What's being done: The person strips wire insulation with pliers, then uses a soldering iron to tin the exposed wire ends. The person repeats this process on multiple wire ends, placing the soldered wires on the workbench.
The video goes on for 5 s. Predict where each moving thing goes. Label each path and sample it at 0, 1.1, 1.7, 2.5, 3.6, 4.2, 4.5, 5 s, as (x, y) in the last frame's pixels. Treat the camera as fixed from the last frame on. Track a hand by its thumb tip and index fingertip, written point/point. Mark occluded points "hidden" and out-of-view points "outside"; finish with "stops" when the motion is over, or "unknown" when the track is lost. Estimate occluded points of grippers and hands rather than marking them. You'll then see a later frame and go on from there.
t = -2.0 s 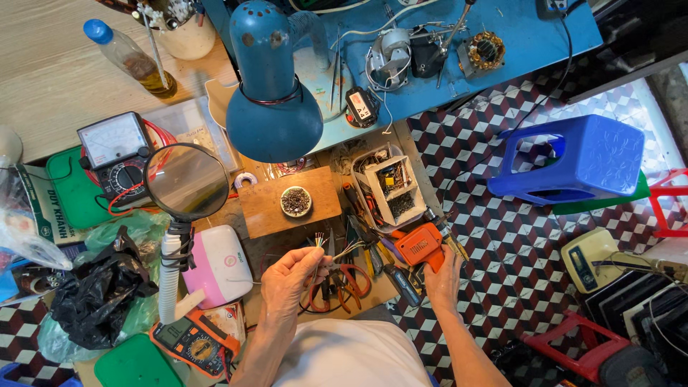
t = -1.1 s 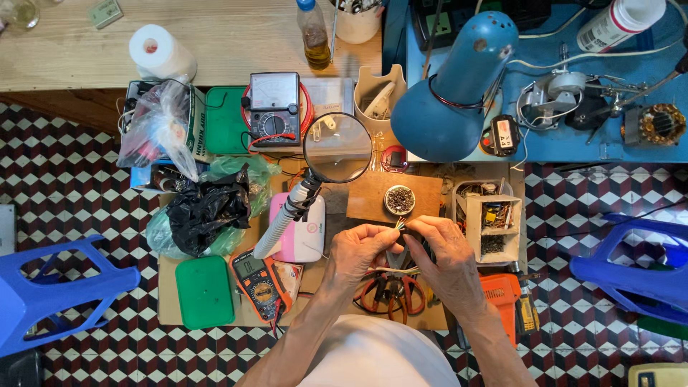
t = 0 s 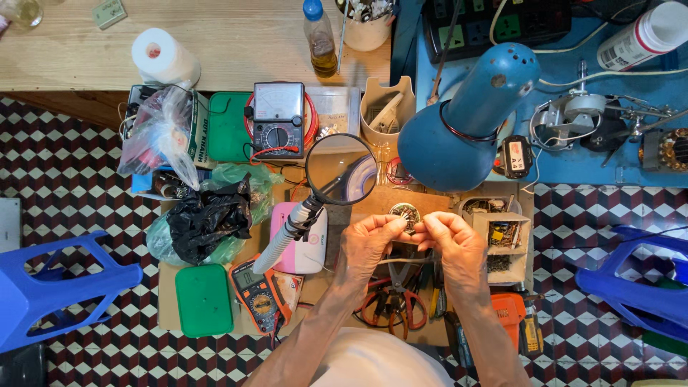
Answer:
grey multi-core cable: (409, 229) (417, 219) (395, 258) (387, 269) (397, 264) (394, 276) (394, 283) (402, 286)
left hand: (400, 223)/(404, 224) (410, 220)/(415, 219) (391, 261)/(393, 259) (383, 263)/(386, 263) (393, 270)/(398, 265) (387, 280)/(385, 276) (389, 287)/(387, 279) (394, 292)/(390, 286)
right hand: (430, 218)/(422, 216) (432, 221)/(420, 222) (415, 258)/(407, 249) (397, 267)/(394, 266) (401, 271)/(405, 265) (405, 292)/(405, 266) (402, 293)/(400, 277) (413, 287)/(412, 287)

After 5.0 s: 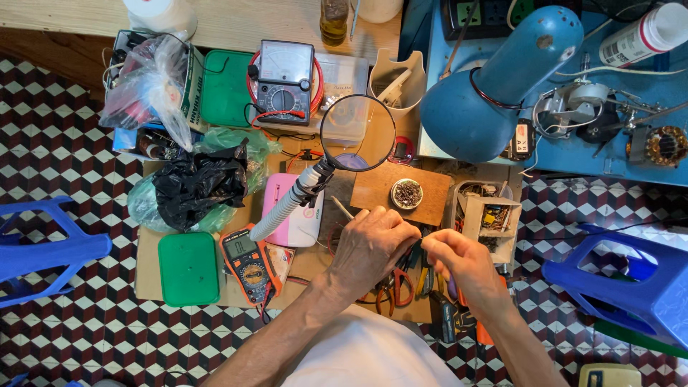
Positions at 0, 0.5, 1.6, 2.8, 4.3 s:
grey multi-core cable: (419, 240) (419, 240) (421, 240) (423, 245) (394, 241)
left hand: (416, 242)/(413, 235) (414, 245)/(413, 237) (415, 243)/(413, 236) (417, 249)/(414, 242) (392, 238)/(394, 235)
right hand: (427, 243)/(424, 244) (426, 249)/(427, 237) (427, 250)/(436, 232) (429, 258)/(430, 243) (413, 235)/(407, 243)

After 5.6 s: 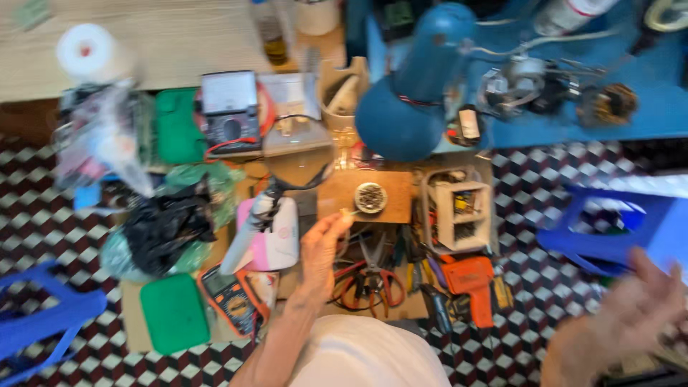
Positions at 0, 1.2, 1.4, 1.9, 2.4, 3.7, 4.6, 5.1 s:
orange soldering gun: (468, 275) (471, 273) (470, 274) (489, 288) (489, 252) (430, 247) (421, 248) (428, 248)
grey multi-core cable: (346, 218) (351, 209) (350, 210) (349, 209) (354, 205) (355, 196) stops
left hand: (345, 222)/(347, 218) (355, 209)/(356, 208) (353, 209)/(354, 210) (352, 210)/(353, 208) (357, 206)/(357, 204) (358, 195)/(356, 193) stops
right hand: (641, 296)/(671, 257) (469, 292)/(498, 268) (472, 293)/(498, 269) (490, 305)/(515, 286) (447, 258)/(453, 245) (398, 248)/(406, 228) (435, 228)/(415, 215) (392, 245)/(406, 228)

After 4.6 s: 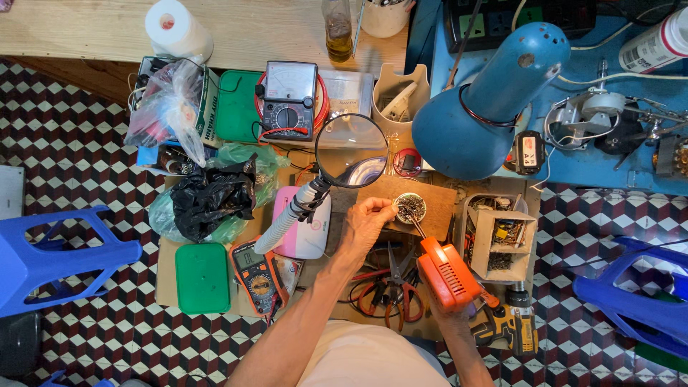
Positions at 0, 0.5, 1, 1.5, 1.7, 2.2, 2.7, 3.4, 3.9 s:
right hand: (469, 258)/(449, 240) (420, 266)/(438, 252) (416, 269)/(429, 257) (414, 270)/(424, 259) (417, 272)/(425, 259) (419, 272)/(431, 255) (418, 273)/(425, 263) (418, 272)/(430, 257) (417, 273)/(432, 258)

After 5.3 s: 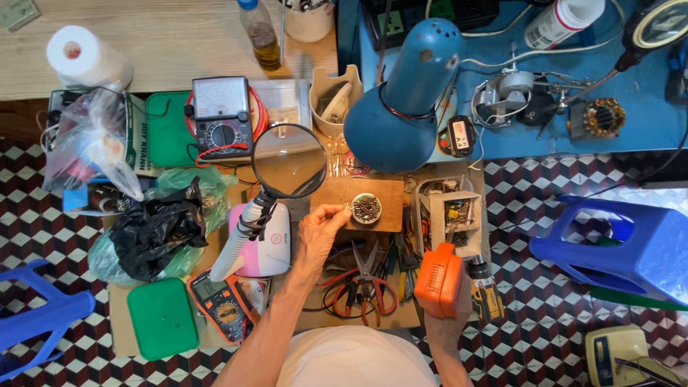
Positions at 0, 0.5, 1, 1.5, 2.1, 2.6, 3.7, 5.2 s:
orange soldering gun: (440, 279) (469, 251) (472, 252) (477, 257) (469, 300) (473, 303) (445, 297) (445, 297)
grey multi-core cable: (347, 211) (346, 229) (359, 226) (367, 241) (356, 254) (375, 264) (354, 226) (339, 238)
left hand: (348, 213)/(347, 211) (349, 233)/(349, 229) (359, 232)/(361, 227) (367, 246)/(367, 240) (356, 257)/(359, 253) (375, 269)/(376, 263) (347, 234)/(350, 231) (342, 244)/(343, 244)
right hand: (430, 284)/(449, 271) (462, 268)/(491, 258) (454, 267)/(485, 255) (465, 268)/(494, 260) (466, 321)/(497, 311) (466, 323)/(497, 313) (363, 224)/(363, 208) (341, 244)/(341, 231)

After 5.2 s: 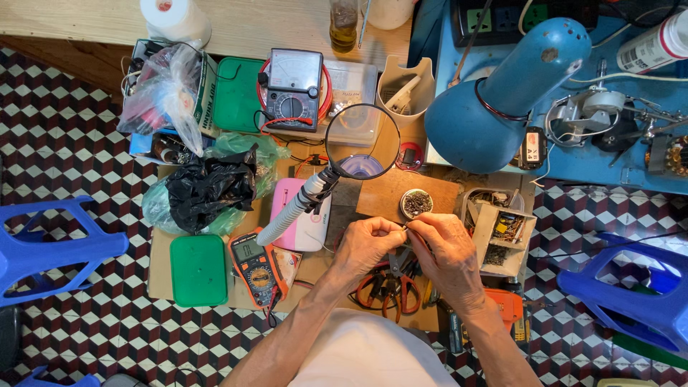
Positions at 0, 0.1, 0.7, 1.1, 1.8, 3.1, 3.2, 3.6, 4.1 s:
grey multi-core cable: (405, 229) (405, 229) (413, 240) (411, 240) (413, 241) (412, 240) (410, 245) stops
right hand: (410, 234)/(414, 222) (411, 235)/(414, 224) (425, 243)/(422, 244) (415, 251)/(419, 236) (419, 241)/(416, 250) (420, 249)/(425, 236) (415, 253)/(421, 239) (418, 249)/(420, 241) (507, 290)/(502, 288)

